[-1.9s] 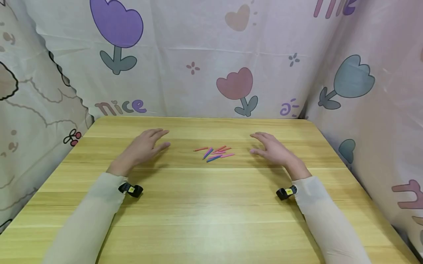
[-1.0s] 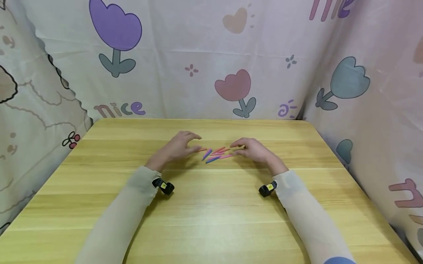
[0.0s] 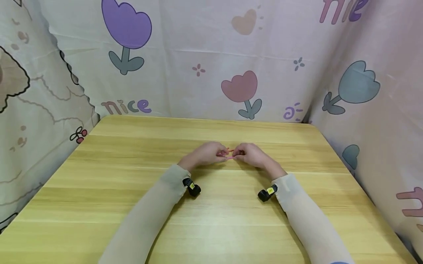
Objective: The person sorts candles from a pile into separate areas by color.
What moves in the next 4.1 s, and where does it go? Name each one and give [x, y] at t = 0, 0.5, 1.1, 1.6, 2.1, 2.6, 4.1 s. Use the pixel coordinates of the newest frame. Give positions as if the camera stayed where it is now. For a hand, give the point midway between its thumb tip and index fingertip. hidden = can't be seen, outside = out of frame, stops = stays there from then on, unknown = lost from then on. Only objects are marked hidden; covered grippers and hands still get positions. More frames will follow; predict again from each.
pink candle: [230, 158] [230, 161] [230, 161] [231, 161] [230, 160] [227, 153] [181, 145]
left hand: [223, 158] [224, 161] [226, 164] [226, 163] [225, 161] [220, 158] [174, 148]

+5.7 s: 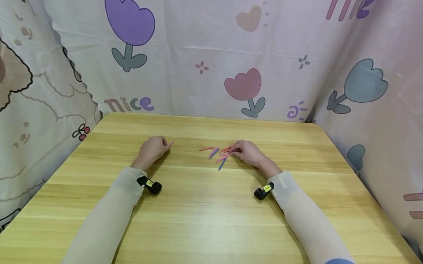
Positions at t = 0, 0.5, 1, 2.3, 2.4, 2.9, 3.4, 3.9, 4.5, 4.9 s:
left hand: [163, 147] [164, 147] [164, 146] [205, 148] [210, 151] [219, 155] [225, 156] [224, 156] [224, 158] [222, 161]

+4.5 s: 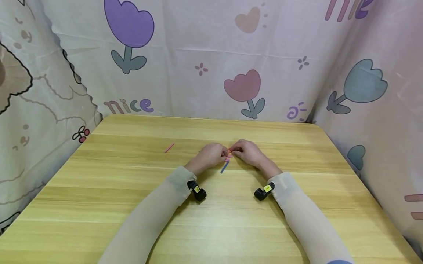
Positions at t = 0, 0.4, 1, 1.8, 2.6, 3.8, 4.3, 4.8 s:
pink candle: [229, 156] [228, 157] [228, 152] [223, 148] [201, 141] [179, 142] [176, 144] [175, 144]
pink candle: [227, 160] [227, 160] [223, 175] stops
blue candle: [225, 167] [225, 167] [235, 173] stops
left hand: [224, 159] [222, 162] [223, 154] [219, 149] [194, 146] [173, 146] [170, 146] [168, 147]

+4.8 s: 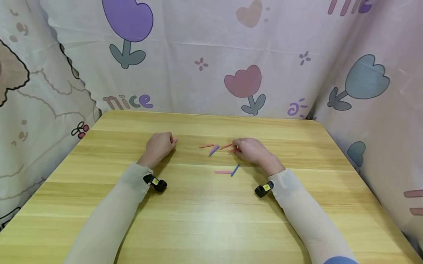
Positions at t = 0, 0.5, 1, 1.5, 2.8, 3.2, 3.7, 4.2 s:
red candle: [233, 150] [236, 151] [239, 150] [241, 149] [264, 142] [270, 145] stops
left hand: [168, 144] [169, 144] [169, 143] [168, 142] [164, 144] [165, 143] [165, 141] [181, 142]
right hand: [231, 151] [232, 152] [235, 150] [238, 150] [261, 143] [265, 147] stops

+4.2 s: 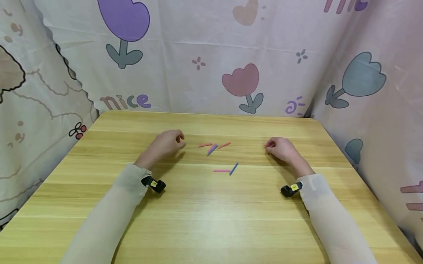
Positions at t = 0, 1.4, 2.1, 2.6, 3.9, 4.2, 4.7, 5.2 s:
pink candle: [221, 171] [221, 171] [223, 172] [222, 172] hidden [217, 164] stops
left hand: [179, 142] [219, 169] [217, 173] [215, 173] unknown
right hand: [263, 148] [263, 149] [263, 149] [263, 148] [247, 141] [237, 142] [227, 143] [223, 144]

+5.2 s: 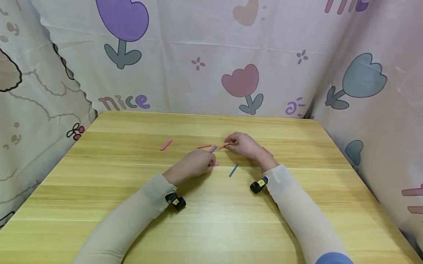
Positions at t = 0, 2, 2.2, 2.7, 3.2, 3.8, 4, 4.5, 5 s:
pink candle: [215, 166] [206, 156] [205, 152] [194, 145] [186, 142] [175, 138] [173, 140] stops
left hand: [210, 168] [199, 157] [197, 154] [187, 148] [179, 146] [169, 141] [166, 142] [165, 143] [163, 142]

